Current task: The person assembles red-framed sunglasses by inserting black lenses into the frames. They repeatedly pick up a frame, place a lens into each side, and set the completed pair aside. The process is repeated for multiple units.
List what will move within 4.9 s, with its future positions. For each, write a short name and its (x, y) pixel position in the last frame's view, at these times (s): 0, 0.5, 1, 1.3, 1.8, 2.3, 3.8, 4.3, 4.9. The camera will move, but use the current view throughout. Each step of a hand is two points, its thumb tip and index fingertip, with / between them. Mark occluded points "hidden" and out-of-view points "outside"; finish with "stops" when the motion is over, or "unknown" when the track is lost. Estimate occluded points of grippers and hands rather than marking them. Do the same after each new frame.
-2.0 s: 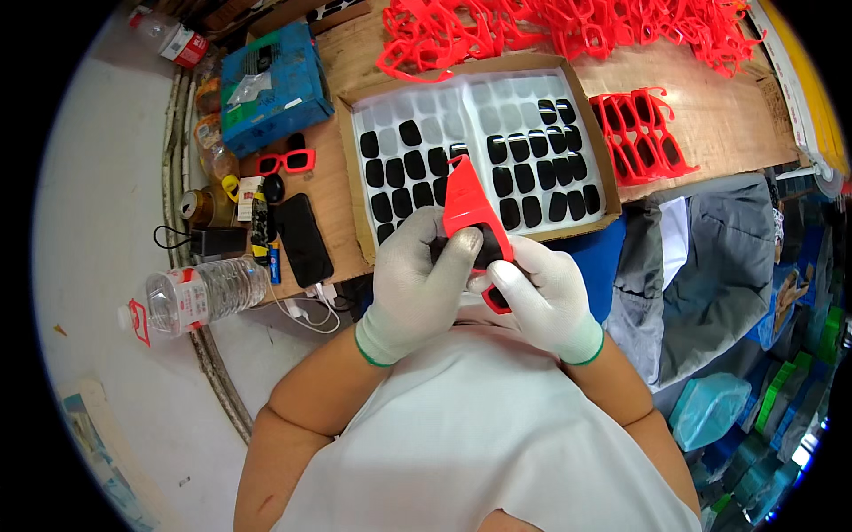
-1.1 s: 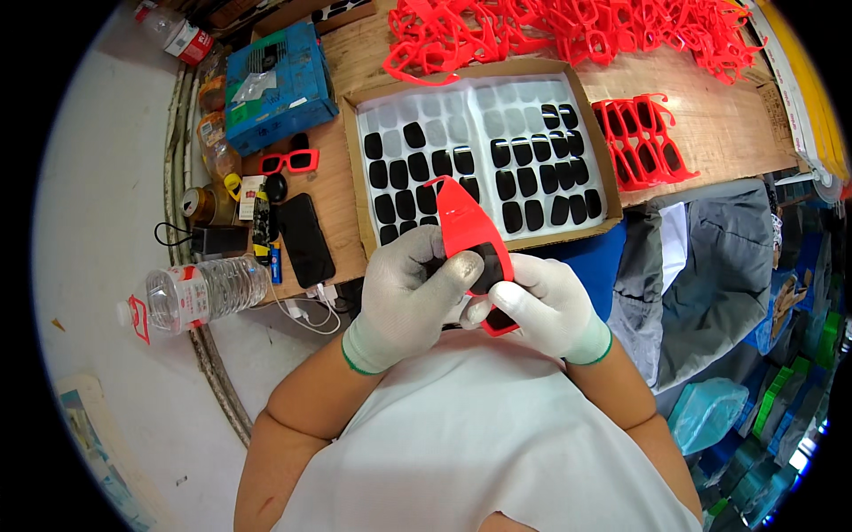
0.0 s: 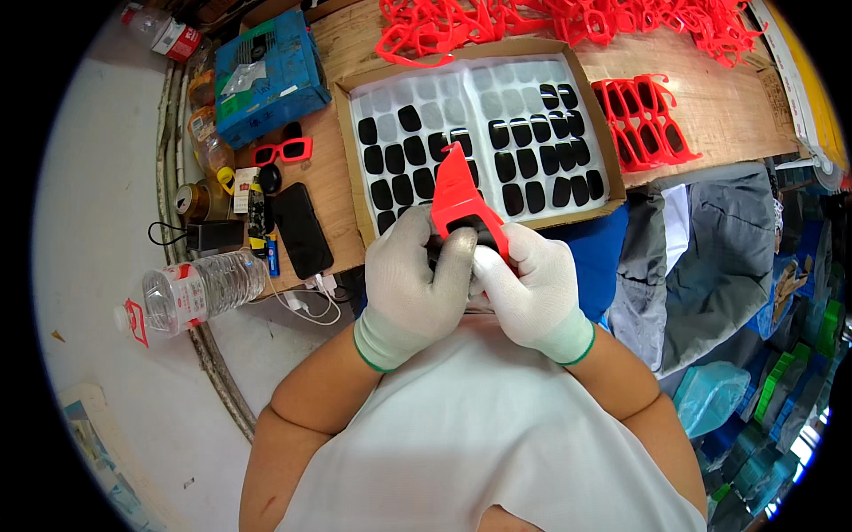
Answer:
red sunglasses: (471, 226) (463, 241) (454, 214) (462, 226) (454, 239) (448, 228) (472, 255) (558, 153) (660, 128)
black lens: (469, 234) (434, 211) (416, 186) (420, 199) (405, 209) (396, 196) (457, 247) hidden hidden
left hand: (465, 234)/(457, 229) (413, 204)/(434, 214) (397, 193)/(413, 198) (415, 211)/(429, 199) (390, 229)/(407, 193) (447, 276)/(464, 242) (448, 260)/(461, 209) outside outside
right hand: (475, 251)/(485, 267) (487, 267)/(471, 259) (505, 278)/(500, 276) (501, 283)/(503, 277) (526, 308)/(497, 289) (502, 278)/(488, 266) (499, 310)/(459, 236) (576, 184)/(559, 146) (664, 114)/(659, 111)

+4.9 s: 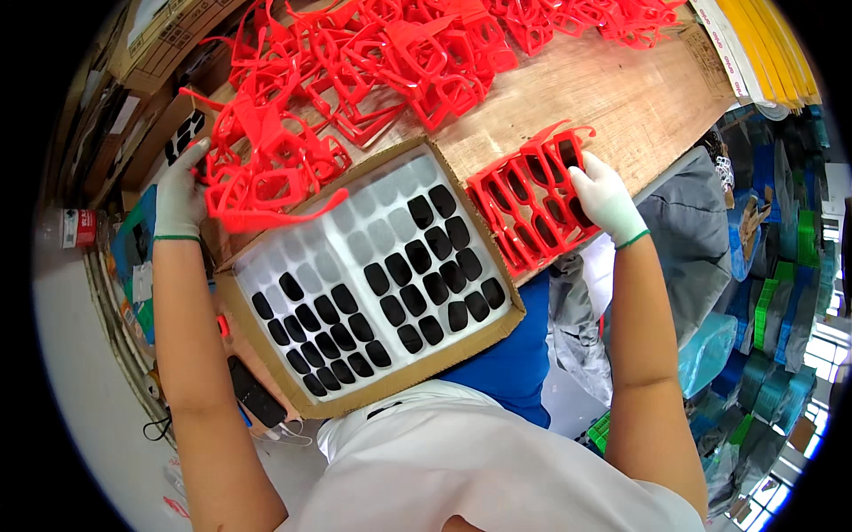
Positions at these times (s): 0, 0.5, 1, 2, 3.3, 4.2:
pile of red frames: (399, 66) (399, 66) (399, 66) (405, 53) (418, 43) (418, 43)
left hand: (205, 143)/(213, 140) (213, 181)/(214, 186) (243, 193)/(240, 194) (296, 74)/(304, 21) (219, 75)/(216, 74) (219, 181)/(218, 162)
right hand: (572, 166)/(566, 157) (465, 230)/(462, 209) (439, 224)/(443, 203) (502, 376)/(517, 343) (503, 372)/(514, 342) (506, 363)/(516, 338)

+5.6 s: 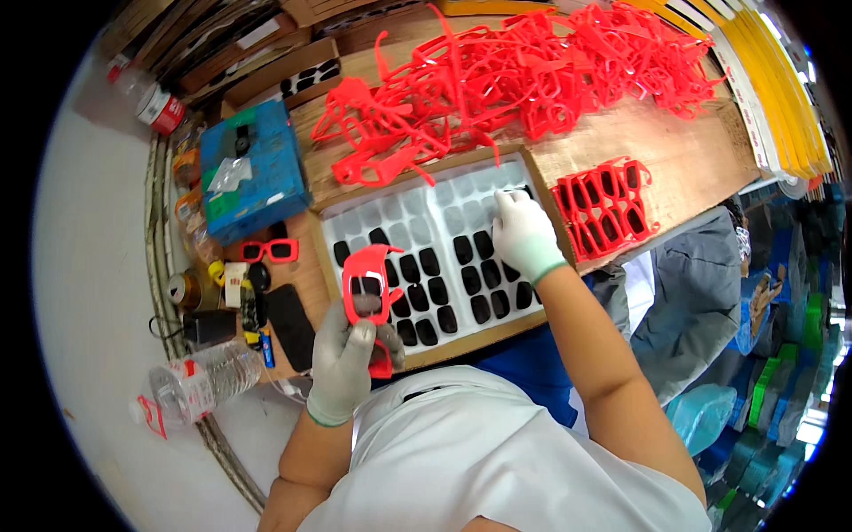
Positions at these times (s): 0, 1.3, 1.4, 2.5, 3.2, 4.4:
red sunglasses frame: (369, 313) (477, 357) (477, 358) (457, 369) (439, 380) (443, 386)
black lens: (503, 202) (493, 364) (492, 366) (472, 370) (452, 385) (460, 382)
left hand: (365, 322)/(373, 304) (474, 379)/(479, 368) (474, 382)/(479, 371) (459, 384)/(456, 377) (440, 390)/(439, 386) (449, 405)/(443, 387)
right hand: (497, 223)/(497, 208) (505, 360)/(499, 344) (504, 362)/(494, 348) (485, 368)/(480, 375) (472, 381)/(442, 377) (478, 384)/(460, 374)

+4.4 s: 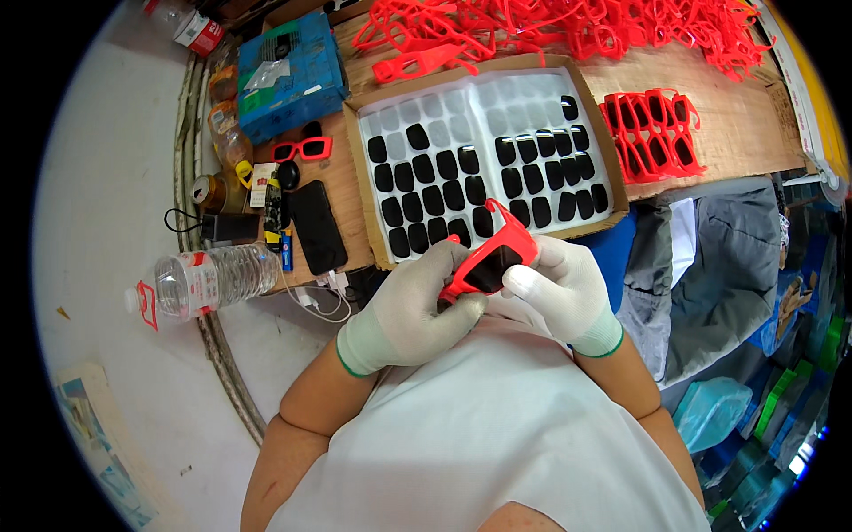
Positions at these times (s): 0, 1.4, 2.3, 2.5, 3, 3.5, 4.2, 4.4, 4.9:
red sunglasses frame: (471, 274) (490, 249) (519, 201) (528, 197) (481, 229) (474, 238) (466, 249) (484, 252) (500, 239)
black lens: (493, 269) (505, 247) (546, 235) (546, 238) (493, 268) (489, 293) (495, 292) (496, 292) (512, 282)
black lens: (418, 137) (418, 137) (407, 134) (407, 154) (479, 231) (494, 258) (493, 284) (441, 261) (409, 244)
left hand: (476, 298)/(472, 278) (486, 269)/(486, 235) (424, 140)/(403, 137) (428, 156)/(411, 153) (448, 191)/(472, 195) (469, 226)/(482, 228) (466, 260)/(478, 252) (406, 223)/(431, 224) (383, 207)/(392, 214)
right hand: (512, 274)/(493, 264) (503, 259)/(498, 251) (564, 231)/(538, 243) (557, 248)/(532, 233) (495, 275)/(477, 268) (490, 277)/(481, 289) (476, 283)/(469, 281) (497, 283)/(467, 268) (523, 281)/(474, 250)

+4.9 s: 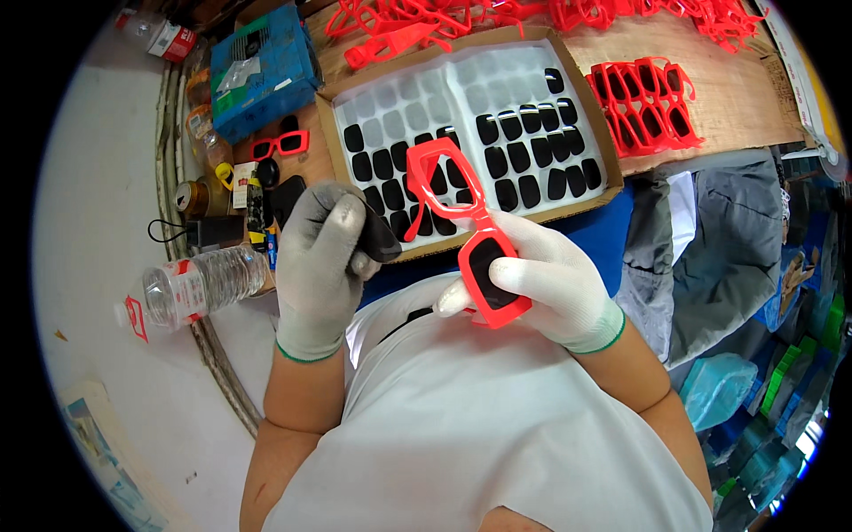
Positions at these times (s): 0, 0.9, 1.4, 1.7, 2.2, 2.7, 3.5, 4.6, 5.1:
red sunglasses frame: (477, 225) (465, 244) (465, 239) (465, 226) (463, 243) (462, 247) (454, 246) (455, 224) (475, 225)
black lens: (493, 271) (487, 292) (493, 292) (492, 293) (490, 294) (485, 302) hidden hidden hidden
black lens: (377, 237) (451, 246) (458, 242) (459, 232) (456, 247) (452, 252) (443, 246) (449, 227) (475, 223)
left hand: (348, 199)/(361, 205) (432, 245)/(448, 227) (443, 244)/(452, 225) (446, 227)/(447, 217) (443, 240)/(452, 236) (439, 246)/(448, 240) (434, 244)/(440, 232) (446, 239)/(441, 229) (472, 251)/(461, 220)
right hand: (503, 271)/(450, 238) (482, 263)/(466, 266) (485, 259)/(467, 261) (482, 247)/(469, 250) (484, 265)/(462, 254) (476, 269)/(455, 272) (457, 265)/(462, 286) (472, 251)/(456, 246) (493, 262)/(466, 218)

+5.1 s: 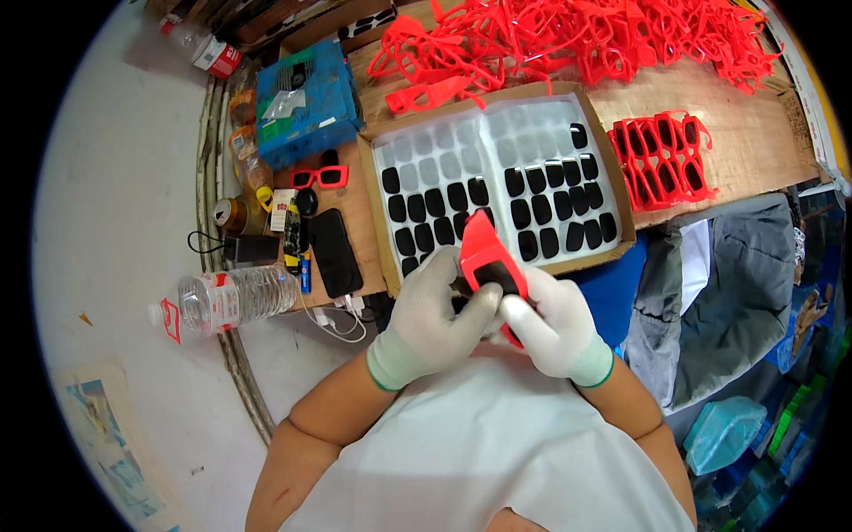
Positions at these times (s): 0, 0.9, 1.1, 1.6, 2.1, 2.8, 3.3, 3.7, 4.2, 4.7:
red sunglasses frame: (497, 275) (706, 159) (694, 148) (693, 156) (695, 164) stops
red sunglasses frame: (430, 92) (412, 114) (419, 102) (435, 112) (440, 152) (422, 208) (515, 244) (523, 277) (511, 286) (484, 280)
black lens: (495, 278) (703, 142) (688, 133) (689, 140) hidden hidden hidden hidden hidden hidden
black lens: (579, 136) (579, 136) (579, 136) (579, 136) (579, 136) (577, 122) (540, 240) (544, 284) (528, 294) (494, 287)
left hand: (491, 299)/(484, 271) (387, 120)/(389, 113) (391, 113)/(395, 107) (394, 117)/(406, 105) (398, 123)/(353, 84) (427, 210)/(408, 158) (509, 267)/(510, 251) (516, 300)/(525, 293) (500, 310)/(508, 306) (466, 294)/(470, 295)
right hand: (509, 310)/(489, 269) (703, 153)/(702, 156) (695, 150)/(686, 142) (684, 148)/(677, 139) (691, 159)/(686, 154) (573, 140)/(573, 142) (544, 252)/(545, 231) (554, 277)/(535, 267) (542, 292)/(522, 292) (506, 292)/(485, 278)

